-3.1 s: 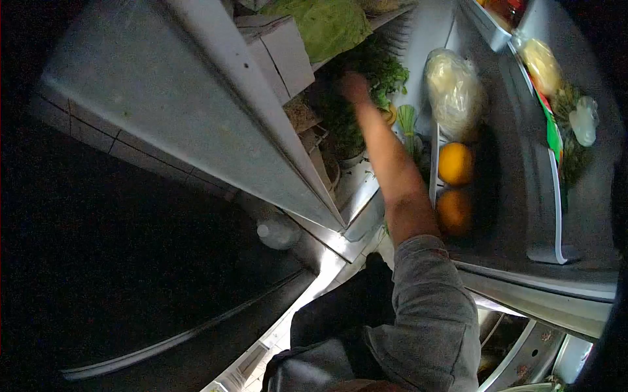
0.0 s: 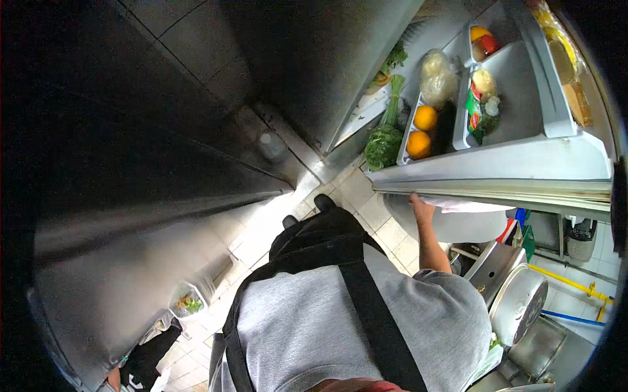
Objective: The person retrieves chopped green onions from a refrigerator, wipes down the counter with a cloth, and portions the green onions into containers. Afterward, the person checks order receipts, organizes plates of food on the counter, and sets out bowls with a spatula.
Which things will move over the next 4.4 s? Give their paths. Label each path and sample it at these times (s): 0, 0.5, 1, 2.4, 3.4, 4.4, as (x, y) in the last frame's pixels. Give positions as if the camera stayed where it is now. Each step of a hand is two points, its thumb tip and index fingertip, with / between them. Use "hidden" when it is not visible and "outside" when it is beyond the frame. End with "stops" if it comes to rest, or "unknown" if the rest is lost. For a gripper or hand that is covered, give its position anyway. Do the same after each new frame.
refrigerator door: (496, 147) (487, 145) (396, 46) hidden hidden hidden
right hand: (414, 194)/(418, 191) (406, 196)/(411, 192) (363, 183)/(366, 166) unknown

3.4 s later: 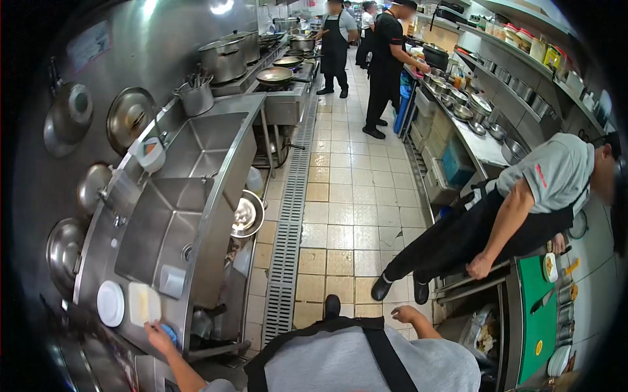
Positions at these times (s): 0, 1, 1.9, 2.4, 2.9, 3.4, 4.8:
empty white plastic container: (144, 304) (365, 116) (358, 69) (350, 56) (373, 50) (370, 36) (379, 37)
blue cleaning cloth: (169, 334) (319, 125) (335, 73) (333, 63) (347, 52) (349, 51) (358, 38)
left hand: (154, 321)/(148, 322) (323, 106)/(326, 109) (340, 65)/(339, 66) (334, 54)/(336, 58) (350, 45)/(350, 47) (351, 45)/(350, 47) (359, 34)/(360, 35)
right hand: (391, 317)/(390, 313) (372, 108)/(369, 110) (364, 62)/(361, 66) (355, 52)/(354, 55) (375, 47)/(374, 48) (373, 34)/(372, 35) (380, 34)/(380, 37)

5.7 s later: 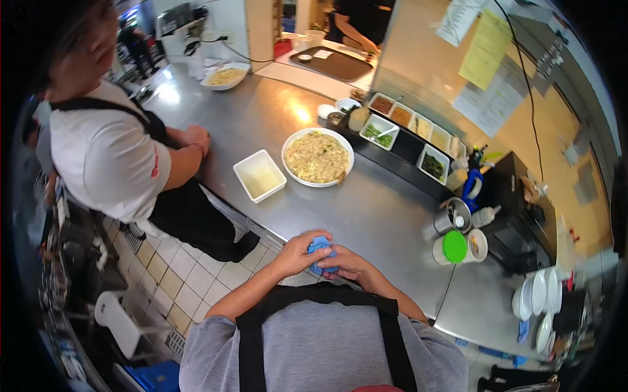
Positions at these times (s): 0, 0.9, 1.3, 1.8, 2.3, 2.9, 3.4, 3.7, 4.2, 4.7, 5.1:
blue cleaning cloth: (321, 255) (218, 376) outside outside outside outside outside (185, 362) (193, 351) (207, 340) (249, 311)
left hand: (327, 250)/(327, 236) (218, 376)/(214, 377) outside outside outside outside (186, 362)/(185, 361) (209, 347)/(211, 345) (243, 384)/(243, 383) (204, 351)/(196, 338) (237, 312)/(241, 300)
right hand: (318, 264)/(312, 254) (231, 382)/(214, 372) outside outside outside (150, 391)/(148, 387) outside (177, 356)/(178, 352) (190, 370)/(187, 365) (230, 334)/(211, 324) (257, 296)/(259, 292)

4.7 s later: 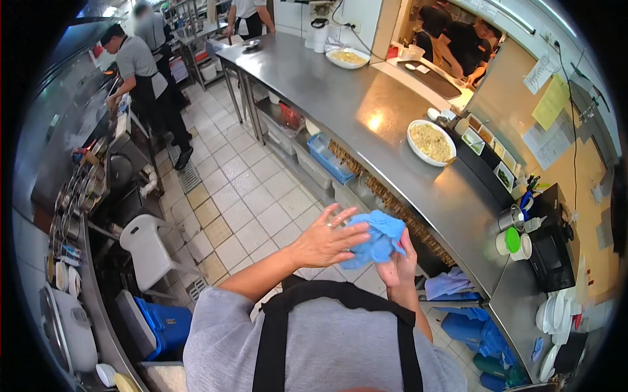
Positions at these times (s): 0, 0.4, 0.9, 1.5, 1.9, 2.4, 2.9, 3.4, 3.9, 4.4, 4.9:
blue cleaning cloth: (374, 238) (389, 235) (458, 235) (406, 171) (307, 97) (373, 91) (308, 81) (386, 159) (463, 187) (462, 195) (456, 202)
round white bowl of fried rice: (431, 143) (431, 143) (431, 143) (431, 143) (431, 143) (431, 143) (430, 141) (411, 120) stops
left hand: (355, 255)/(370, 230) (387, 227)/(389, 219) (460, 223)/(458, 219) (422, 181)/(423, 171) (336, 97)/(324, 93) (383, 92)/(382, 90) (320, 86)/(314, 82) (395, 152)/(396, 154) (464, 155)/(468, 154) (452, 184)/(455, 185) (446, 194)/(449, 190)
right hand: (406, 230)/(385, 220) (409, 215)/(406, 216) (421, 221)/(419, 214) (467, 206)/(465, 204) (454, 194)/(453, 194) (455, 172)/(453, 176) (451, 157)/(452, 158) (417, 151)/(420, 144) (499, 183)/(497, 183) (485, 223)/(482, 214) (477, 221)/(477, 217)

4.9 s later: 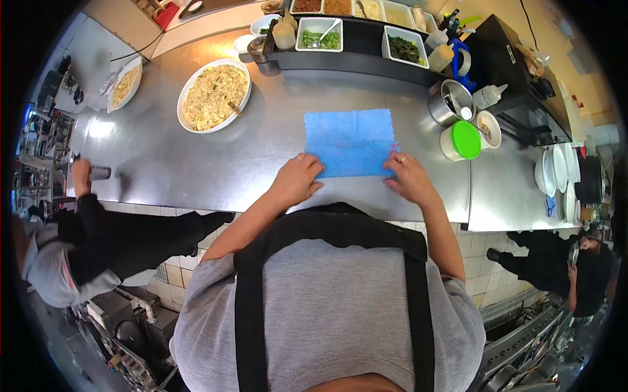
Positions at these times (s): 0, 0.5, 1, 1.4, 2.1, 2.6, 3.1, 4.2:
white container of chopped green onions: (320, 35) (320, 35) (320, 35) (320, 35) (320, 35) (320, 35) (323, 33) (476, 343)
metal spoon: (324, 34) (324, 34) (318, 40) (317, 31) (320, 29) hidden hidden (480, 345)
left hand: (319, 177)/(320, 168) (306, 128)/(308, 121) (292, 137)/(294, 131) (293, 135)/(294, 131) (293, 137)/(295, 133) (300, 132)/(303, 127) (317, 52)/(317, 51) (459, 345)/(464, 350)
right hand: (393, 172)/(390, 166) (387, 97)/(384, 94) (328, 26)/(331, 27) (337, 22)/(338, 25) (336, 26)/(336, 27) (395, 152)/(394, 136) (368, 310)/(368, 307) (475, 357)/(479, 344)

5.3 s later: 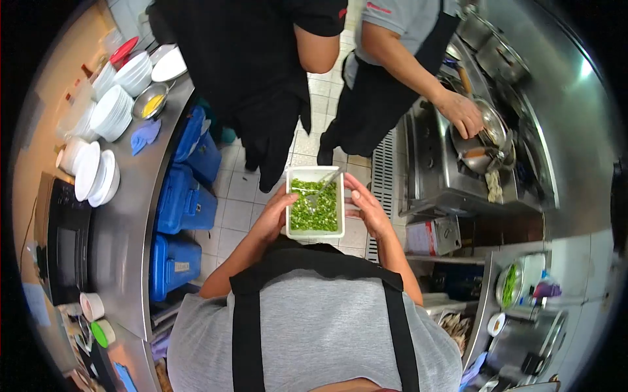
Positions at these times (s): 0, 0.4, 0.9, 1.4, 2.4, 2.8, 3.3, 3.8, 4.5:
white container of chopped green onions: (315, 203) (243, 148) (239, 91) (267, 46) outside outside outside outside outside
metal spoon: (324, 186) (239, 131) (239, 77) (269, 34) outside outside outside outside outside
left hand: (294, 195)/(298, 181) (220, 144)/(223, 140) (222, 80)/(223, 81) (255, 36)/(253, 40) outside outside outside outside outside
right hand: (354, 193)/(348, 178) (312, 125)/(307, 122) (301, 78)/(299, 78) (318, 24)/(317, 24) outside outside outside outside outside

